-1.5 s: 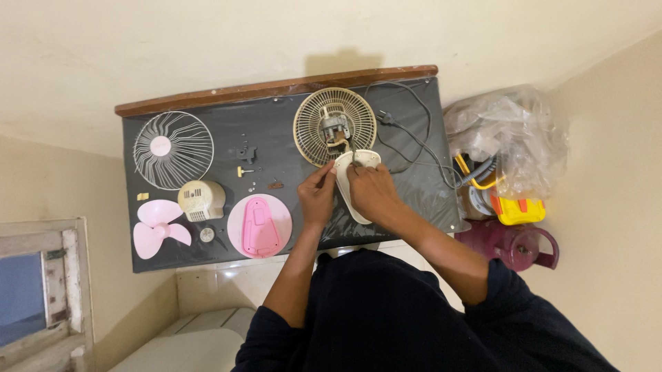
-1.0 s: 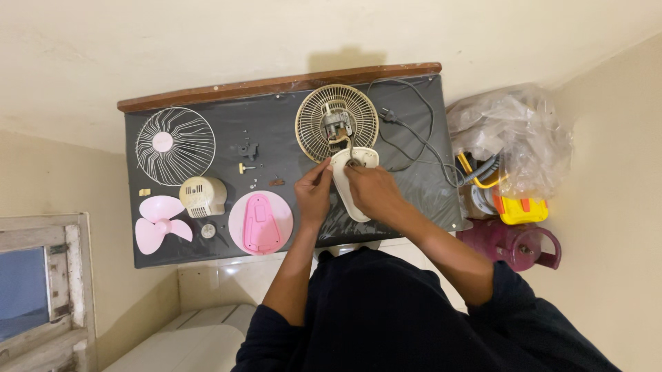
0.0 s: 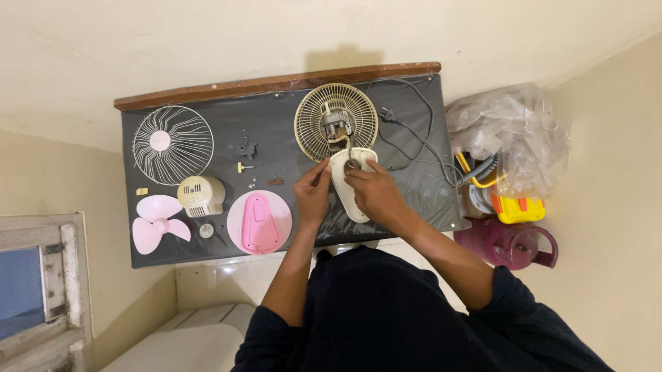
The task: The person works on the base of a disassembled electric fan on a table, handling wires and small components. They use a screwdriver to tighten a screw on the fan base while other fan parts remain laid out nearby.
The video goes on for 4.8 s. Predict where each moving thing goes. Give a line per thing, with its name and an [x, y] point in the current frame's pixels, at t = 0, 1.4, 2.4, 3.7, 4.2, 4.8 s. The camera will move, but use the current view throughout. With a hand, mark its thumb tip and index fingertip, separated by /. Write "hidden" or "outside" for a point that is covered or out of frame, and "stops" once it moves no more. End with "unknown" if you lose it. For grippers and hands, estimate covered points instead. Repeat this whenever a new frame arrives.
left hand: [329, 169]/[328, 160] [329, 168]/[327, 158] [328, 161]/[328, 153] [335, 180]/[329, 166] [336, 187]/[329, 175] [335, 201]/[327, 189]
right hand: [358, 189]/[345, 179] [359, 159]/[360, 156] [355, 163]/[365, 150] [378, 172]/[375, 167] [385, 172]/[383, 167] [394, 181]/[391, 174]

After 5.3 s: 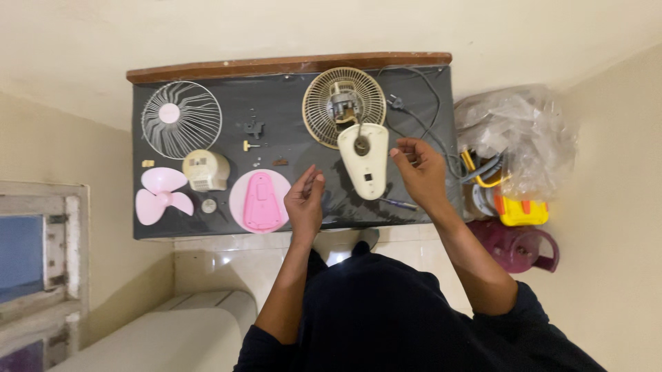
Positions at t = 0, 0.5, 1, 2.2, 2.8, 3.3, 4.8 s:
small brown switch plate: [280, 162] [280, 162] [278, 161] [283, 165] [296, 174] [350, 178] [377, 175]
left hand: [319, 179]/[314, 167] [248, 176]/[246, 165] [241, 160]/[244, 154] [241, 155]/[243, 149] [257, 162]/[262, 155] [336, 165]/[341, 159] [369, 166]/[364, 155]
right hand: [394, 152]/[397, 143] [287, 167]/[292, 156] [264, 156]/[268, 153] [266, 160]/[265, 162] [270, 179]/[269, 181] [353, 179]/[350, 180] [386, 165]/[383, 169]

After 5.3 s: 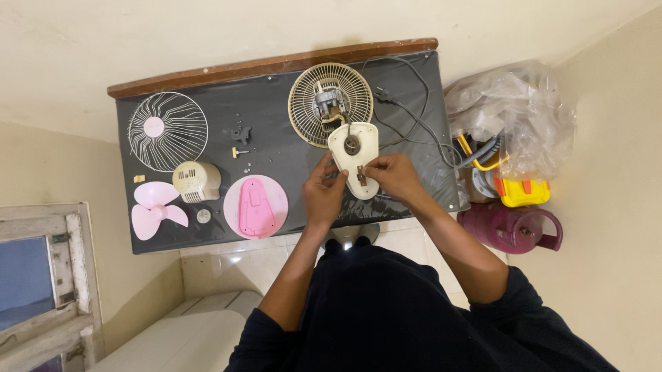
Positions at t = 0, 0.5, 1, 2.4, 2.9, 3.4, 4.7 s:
left hand: [345, 173]/[329, 151] [342, 173]/[328, 151] [341, 174]/[326, 152] [344, 172]/[323, 155] [342, 172]/[320, 157] [319, 183]/[306, 167] [225, 164]/[228, 158]
right hand: [363, 170]/[363, 172] [359, 170]/[364, 170] [353, 178]/[363, 177] [375, 161]/[378, 158] [388, 156]/[392, 143] [376, 163]/[381, 148] [246, 164]/[246, 159]

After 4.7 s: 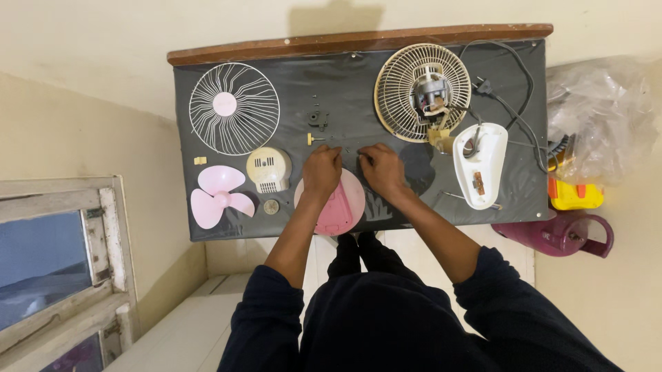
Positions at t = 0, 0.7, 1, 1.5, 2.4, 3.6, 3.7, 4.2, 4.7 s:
small metal screw: hidden hidden [349, 148] [353, 173] [527, 199] [535, 202] [534, 203] [519, 201] hidden
left hand: [338, 155]/[340, 148] [342, 147]/[342, 142] [343, 153]/[343, 147] [350, 176]/[352, 170] [525, 203]/[525, 196] [495, 197]/[473, 168] [490, 196]/[470, 167] [482, 192]/[464, 166] [484, 193]/[466, 165]
right hand: [362, 157]/[361, 151] [354, 149]/[353, 144] [354, 154]/[355, 148] [359, 177]/[358, 169] [528, 204]/[522, 195] [538, 205]/[534, 198] [536, 206]/[534, 200] [523, 207]/[520, 201] [519, 209]/[520, 204]

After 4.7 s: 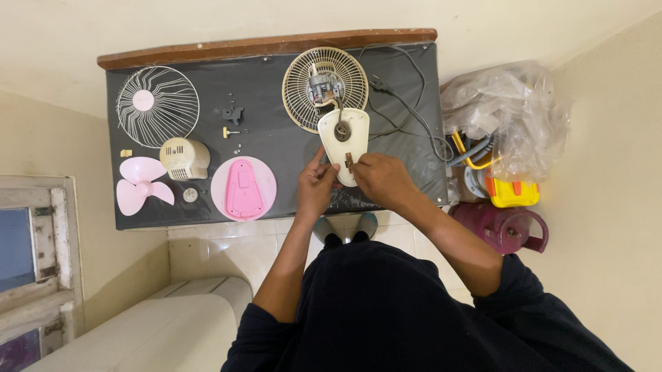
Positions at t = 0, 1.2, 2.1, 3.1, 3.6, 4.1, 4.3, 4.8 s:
left hand: [338, 166]/[326, 142] [337, 165]/[326, 142] [337, 164]/[325, 144] [336, 162]/[325, 141] [336, 161]/[325, 141] [337, 160]/[327, 143] [336, 159]/[325, 143] [348, 151]/[334, 142]
right hand: [355, 176]/[356, 172] [352, 174]/[354, 170] [350, 172]/[353, 169] [351, 170]/[352, 166] [357, 165]/[359, 158] [383, 177]/[381, 172] [383, 188]/[383, 179] [389, 190]/[389, 185]

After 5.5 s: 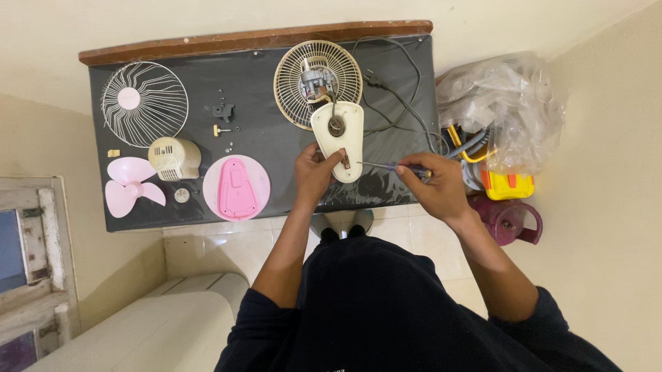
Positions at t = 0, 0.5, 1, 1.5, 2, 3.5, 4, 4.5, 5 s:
blue-handled screwdriver: [396, 167] [386, 168] [382, 168] [381, 169] [381, 169] [376, 171] [370, 170] [369, 165] [365, 165]
right hand: [400, 168]/[401, 162] [389, 170]/[390, 164] [381, 169]/[383, 164] [381, 169]/[381, 163] [380, 171]/[381, 166] [375, 173]/[378, 168] [366, 174]/[371, 168] [363, 169]/[376, 160] [364, 171]/[368, 158]

